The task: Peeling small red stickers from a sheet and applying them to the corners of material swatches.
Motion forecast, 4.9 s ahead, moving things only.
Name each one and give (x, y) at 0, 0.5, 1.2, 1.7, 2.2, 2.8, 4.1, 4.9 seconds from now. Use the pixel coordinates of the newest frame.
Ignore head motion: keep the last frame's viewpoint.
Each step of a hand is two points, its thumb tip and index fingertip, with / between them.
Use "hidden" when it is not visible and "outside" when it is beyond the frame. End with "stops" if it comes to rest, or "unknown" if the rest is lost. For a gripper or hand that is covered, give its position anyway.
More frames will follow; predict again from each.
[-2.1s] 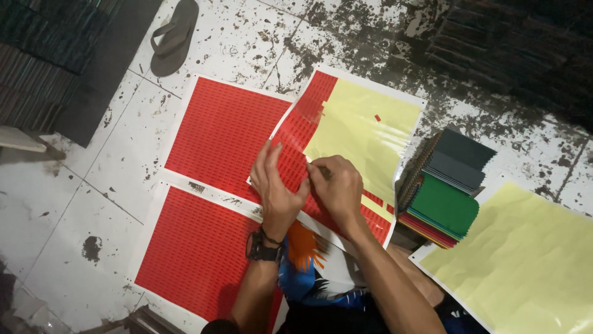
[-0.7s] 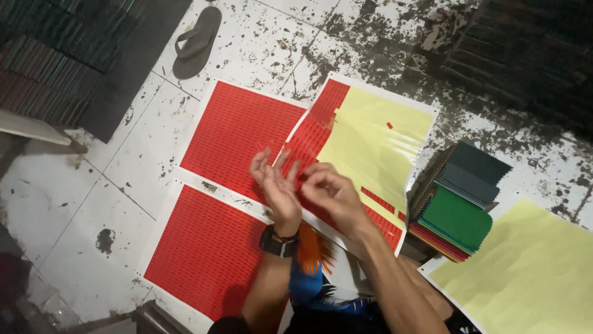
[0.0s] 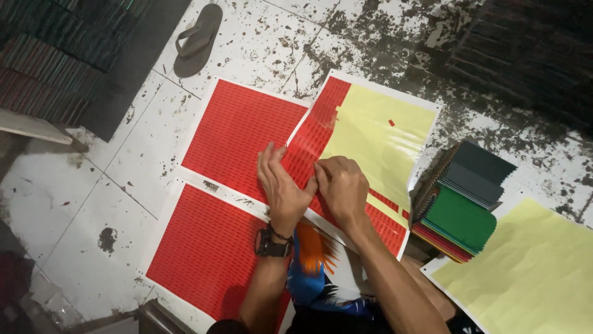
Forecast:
small red sticker: hidden hidden (471, 160) (496, 166) (471, 148) (466, 147) hidden hidden
left hand: (315, 178)/(285, 147) (276, 155)/(281, 140) (464, 138)/(462, 161) (498, 142)/(491, 166) (451, 147)/(458, 145) (451, 148)/(462, 148) (454, 154)/(484, 130) (444, 151)/(460, 149)
right hand: (316, 168)/(318, 167) (305, 198)/(321, 175) (479, 165)/(478, 160) (502, 175)/(499, 171) (479, 151)/(475, 157) (471, 157)/(470, 157) (476, 164)/(477, 155) (466, 153)/(465, 158)

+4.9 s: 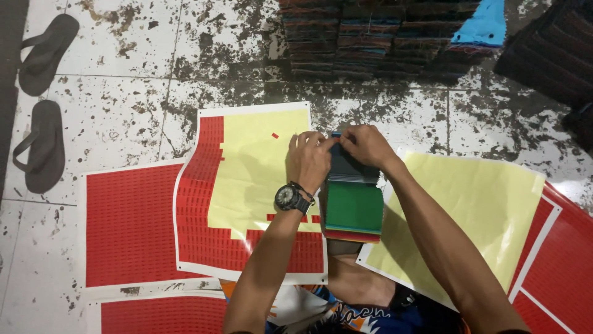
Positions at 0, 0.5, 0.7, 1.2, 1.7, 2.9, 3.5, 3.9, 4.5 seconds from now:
small red sticker: hidden hidden hidden (325, 139) (336, 146) (340, 140) hidden hidden hidden
small red sticker: hidden hidden hidden hidden hidden hidden (329, 147) (340, 151) (339, 138)
left hand: (323, 150)/(335, 142) (326, 149)/(337, 143) (316, 150)/(327, 125) (316, 145)/(316, 125) (325, 148)/(333, 127) (327, 147)/(337, 143) (311, 145)/(315, 119) (321, 144)/(332, 123) (330, 150)/(330, 146)
right hand: (342, 142)/(345, 145) (353, 144)/(352, 136) (354, 141)/(355, 140) (357, 142)/(357, 146) (344, 148)/(341, 148) (351, 141)/(351, 130) (350, 179)/(348, 163) (346, 155)/(345, 154) (345, 140)/(347, 143)

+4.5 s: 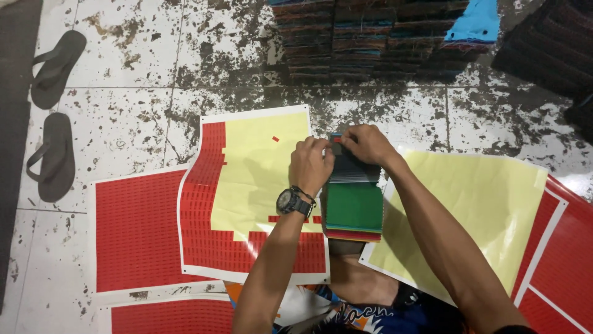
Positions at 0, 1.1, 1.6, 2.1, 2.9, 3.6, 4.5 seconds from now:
small red sticker: hidden hidden (333, 168) (340, 140) hidden hidden hidden
left hand: (328, 152)/(328, 148) (322, 136)/(333, 121) (342, 136)/(348, 120) (336, 155)/(333, 155) (336, 156)/(339, 143) (334, 154)/(330, 150) (333, 156)/(337, 144)
right hand: (343, 141)/(346, 144) (353, 176)/(348, 166) (338, 160)/(335, 158) (345, 141)/(343, 141) (356, 140)/(354, 129) (343, 139)/(344, 141) (348, 143)/(345, 134)

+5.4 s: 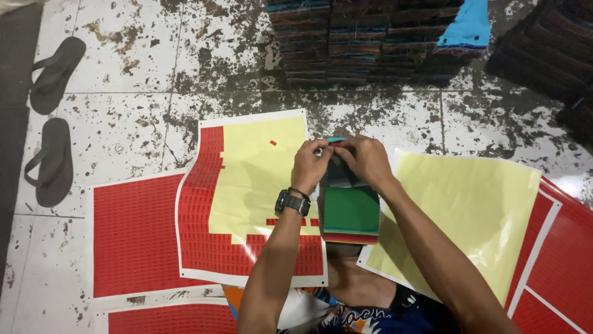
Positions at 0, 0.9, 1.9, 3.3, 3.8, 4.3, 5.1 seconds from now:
small red sticker: hidden hidden hidden (336, 164) (334, 144) (336, 145) hidden
left hand: (332, 149)/(330, 147) (328, 149)/(330, 145) (331, 147)/(330, 144) (323, 132)/(326, 127) (324, 157)/(324, 155) (326, 162)/(333, 151) (323, 152)/(325, 136)
right hand: (337, 151)/(338, 149) (340, 146)/(339, 148) (349, 155)/(343, 136) (342, 165)/(339, 167) (339, 145)/(339, 148) (337, 151)/(339, 150) (354, 150)/(356, 149)

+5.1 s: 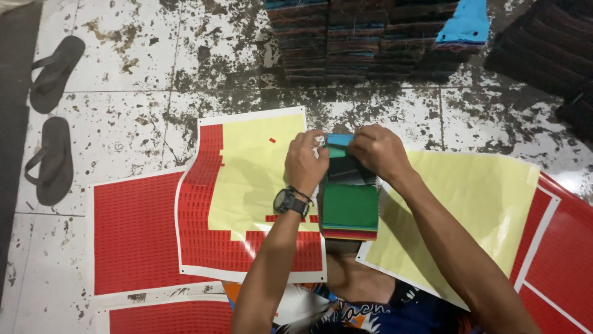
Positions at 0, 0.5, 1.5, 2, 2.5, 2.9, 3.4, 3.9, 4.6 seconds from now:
multicolored fabric swatch book: (351, 186) (350, 186) (347, 184) (347, 184) (346, 186) (343, 196) (348, 194) (349, 198) (350, 201)
left hand: (320, 151)/(323, 134) (335, 163)/(340, 157) (336, 161)/(330, 136) (336, 140)/(332, 131) (328, 140)/(342, 142) (348, 182)/(354, 176) (351, 187)/(361, 183) (352, 186)/(360, 182) (350, 195)/(364, 187)
right hand: (352, 148)/(354, 147) (360, 186)/(347, 159) (349, 137)/(338, 128) (348, 147)/(345, 129) (358, 192)/(354, 181) (343, 238)/(343, 221) (356, 234)/(347, 230) (359, 230)/(353, 232) (378, 240)/(354, 222)

